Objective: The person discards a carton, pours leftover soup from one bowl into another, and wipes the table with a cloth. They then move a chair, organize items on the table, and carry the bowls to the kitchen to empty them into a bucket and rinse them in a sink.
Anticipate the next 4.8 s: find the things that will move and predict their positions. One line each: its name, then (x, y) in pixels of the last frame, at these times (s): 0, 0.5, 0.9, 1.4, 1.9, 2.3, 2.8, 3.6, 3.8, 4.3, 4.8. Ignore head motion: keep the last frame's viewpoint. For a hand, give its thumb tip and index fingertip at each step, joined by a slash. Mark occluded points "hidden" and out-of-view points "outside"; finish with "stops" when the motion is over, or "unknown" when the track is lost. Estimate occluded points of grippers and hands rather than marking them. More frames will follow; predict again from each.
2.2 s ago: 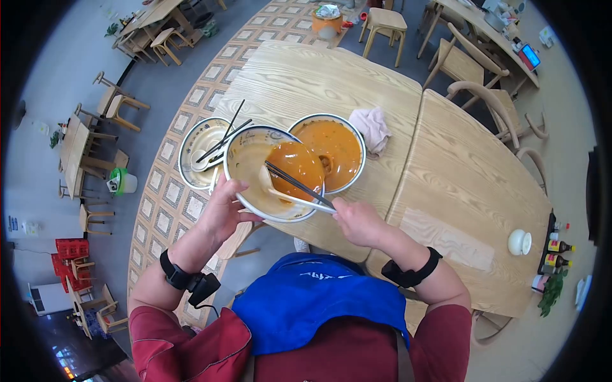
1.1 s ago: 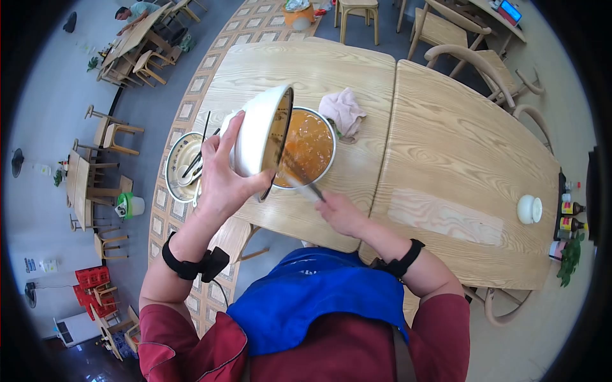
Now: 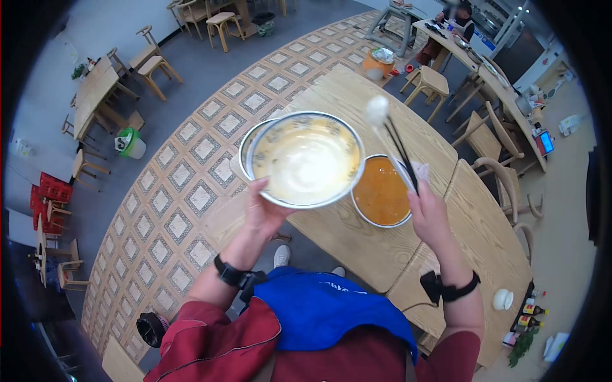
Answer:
large white patterned bowl: (306, 159) (201, 151) (204, 151) (208, 152) (213, 152) (211, 149) (207, 153) (199, 159) (200, 158) (197, 159) (233, 122)
patterned bowl with utensils: (245, 151) (245, 151) (245, 151) (245, 151) (245, 151) (245, 151) (245, 151) (245, 151) (245, 151) (290, 161) (316, 96)
black chopsticks and white spoon: (397, 151) (298, 160) (287, 164) (289, 157) stops
single black chopstick: hidden hidden hidden (321, 191) (321, 191) (334, 199) (334, 214) (298, 152) stops
left hand: (267, 179)/(284, 164) (174, 175)/(191, 162) (178, 175)/(194, 165) (184, 176)/(198, 167) stops
right hand: (410, 193)/(415, 193) (312, 164)/(315, 160) (298, 203)/(309, 199) (296, 176)/(289, 189) (332, 199)/(336, 206) (341, 217)/(344, 218) (338, 227)/(342, 223) (288, 152)/(289, 151) (286, 189)/(294, 192) (299, 177)/(303, 173) (331, 121)/(326, 124)

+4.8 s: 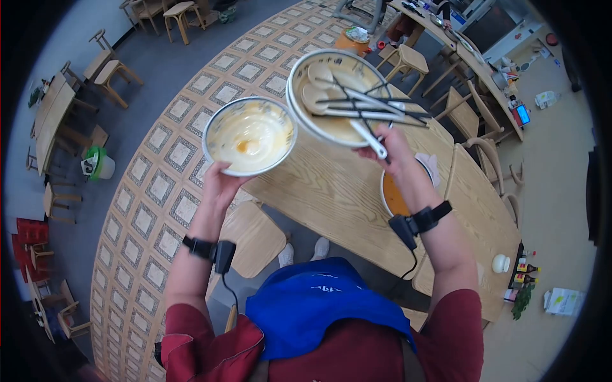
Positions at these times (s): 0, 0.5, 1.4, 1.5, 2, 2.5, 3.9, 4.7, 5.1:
large white patterned bowl: (250, 137) (334, 104) (340, 97) (340, 97) (340, 97) (340, 97) hidden hidden hidden
patterned bowl with utensils: (339, 97) (346, 80) (344, 87) (344, 87) (344, 87) (344, 87) hidden hidden hidden
pale pink cloth: (429, 166) (429, 166) (429, 166) (429, 166) (426, 166) (537, 200) outside outside outside
left hand: (230, 162)/(235, 144) (319, 104)/(325, 102) (297, 114)/(301, 114) (299, 136)/(301, 133) (359, 240)/(354, 230) (372, 262)/(368, 246) outside outside outside
right hand: (372, 132)/(365, 135) (366, 103)/(361, 103) (458, 196)/(457, 199) (453, 208)/(450, 210) (430, 168)/(430, 176) (562, 189)/(559, 192) outside outside outside

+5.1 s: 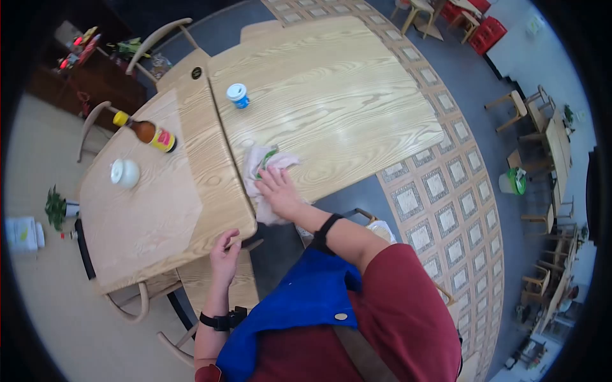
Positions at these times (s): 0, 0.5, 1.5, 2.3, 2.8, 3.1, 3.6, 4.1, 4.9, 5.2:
pale pink cloth: (269, 179) (413, 143) (345, 57) (378, 51) (309, 155) (411, 126) (196, 152) (205, 156) stops
blue and white toothpick holder: (238, 95) (238, 95) (235, 90) (222, 111) (214, 149) (156, 203) (123, 220) stops
wooden chair with curved backrest: (218, 291) (218, 291) (218, 291) (218, 291) (218, 291) (218, 291) (218, 291) (218, 291) (226, 304) (228, 299)
left hand: (238, 243)/(236, 232) (217, 182)/(217, 171) (237, 97)/(232, 78) (229, 118)/(219, 100) (222, 155)/(210, 135) (163, 207)/(147, 194) (131, 220)/(114, 218) (126, 244)/(107, 249) (231, 365)/outside (240, 352)/(242, 354)
right hand: (270, 195)/(258, 181) (421, 134)/(423, 127) (330, 56)/(333, 54) (362, 49)/(365, 46) (324, 161)/(316, 151) (400, 140)/(404, 135) (213, 162)/(206, 150) (214, 177)/(205, 167) (213, 170)/(206, 160) (213, 171)/(204, 159)

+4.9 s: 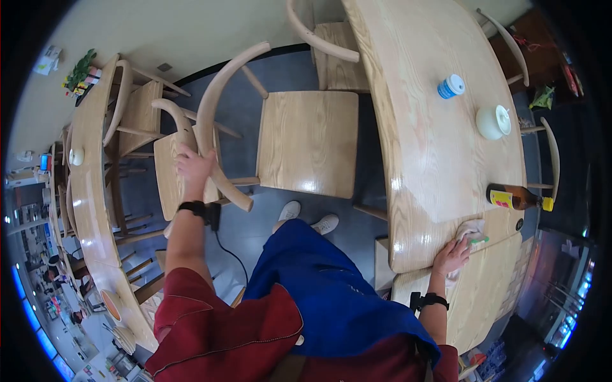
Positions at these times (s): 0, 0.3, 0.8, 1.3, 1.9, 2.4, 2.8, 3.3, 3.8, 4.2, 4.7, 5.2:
pale pink cloth: (469, 241) (469, 240) (462, 255) stops
blue and white toothpick holder: (451, 87) (451, 87) (451, 87) (451, 87) (451, 87) (454, 96) (426, 63) outside stops
wooden chair with curved backrest: (287, 141) (284, 140) (309, 141) (340, 139) (348, 130) stops
brown bottle with yellow cap: (514, 198) (514, 198) (514, 198) (514, 198) (515, 200) (493, 199) (436, 106) outside outside stops
white lidded ceramic pot: (493, 122) (493, 122) (493, 122) (493, 122) (493, 122) (493, 122) (493, 122) (493, 122) (493, 122) (493, 122) (496, 125) (468, 56)
left hand: (213, 156)/(182, 148) (232, 171)/(225, 165) (268, 178)/(275, 172) (302, 168)/(292, 134) (370, 104)/(374, 101) (446, 100)/(465, 97) (423, 67)/(439, 60) outside outside outside outside outside
right hand: (455, 241)/(466, 237) (455, 242)/(468, 238) (285, 217)/(296, 199) (344, 224)/(348, 215) (537, 205)/(542, 232) (514, 195)/(516, 199) (448, 91)/(458, 91) outside outside outside (504, 116)/(519, 149) (467, 43)/(484, 65)

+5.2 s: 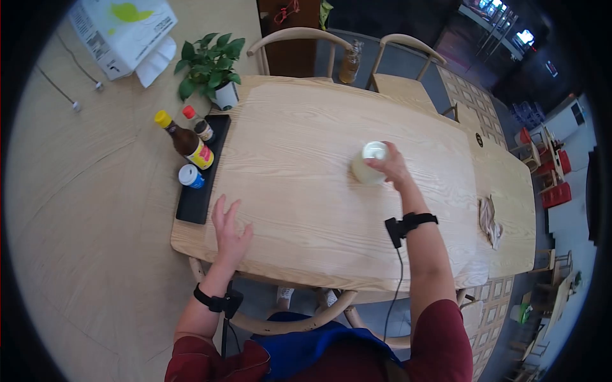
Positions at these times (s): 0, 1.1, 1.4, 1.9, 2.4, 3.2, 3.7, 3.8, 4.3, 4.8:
pale pink cloth: (490, 221) (490, 221) (490, 221) (491, 223) (470, 188) (446, 272) (495, 256) (496, 264) (520, 243) (511, 162)
white lidded ceramic pot: (371, 162) (240, 152) (240, 152) (240, 152) (240, 152) (240, 152) (240, 152) (240, 152) (240, 152) hidden
left hand: (247, 227)/(238, 203) (358, 277)/(372, 260) (451, 300)/(465, 288) (496, 242)/(501, 228) (473, 198)/(477, 184) (447, 282)/(460, 268) (493, 265)/(501, 258) (490, 282)/(499, 279) (520, 256)/(524, 251) (521, 174)/(518, 164)
right hand: (366, 162)/(382, 144) (430, 309)/(438, 299) (429, 340)/(433, 335) (449, 314)/(451, 309) (443, 318)/(445, 312) (444, 317)/(448, 312) (476, 311)/(479, 307) (490, 305)/(493, 301) (525, 266)/(530, 262) unknown

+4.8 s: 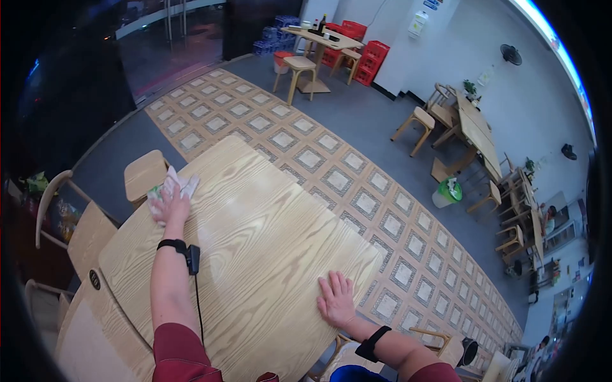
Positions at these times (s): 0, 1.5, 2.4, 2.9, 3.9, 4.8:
pale pink cloth: (173, 194) outside hidden hidden hidden hidden
left hand: (190, 197)/(176, 188) outside unknown

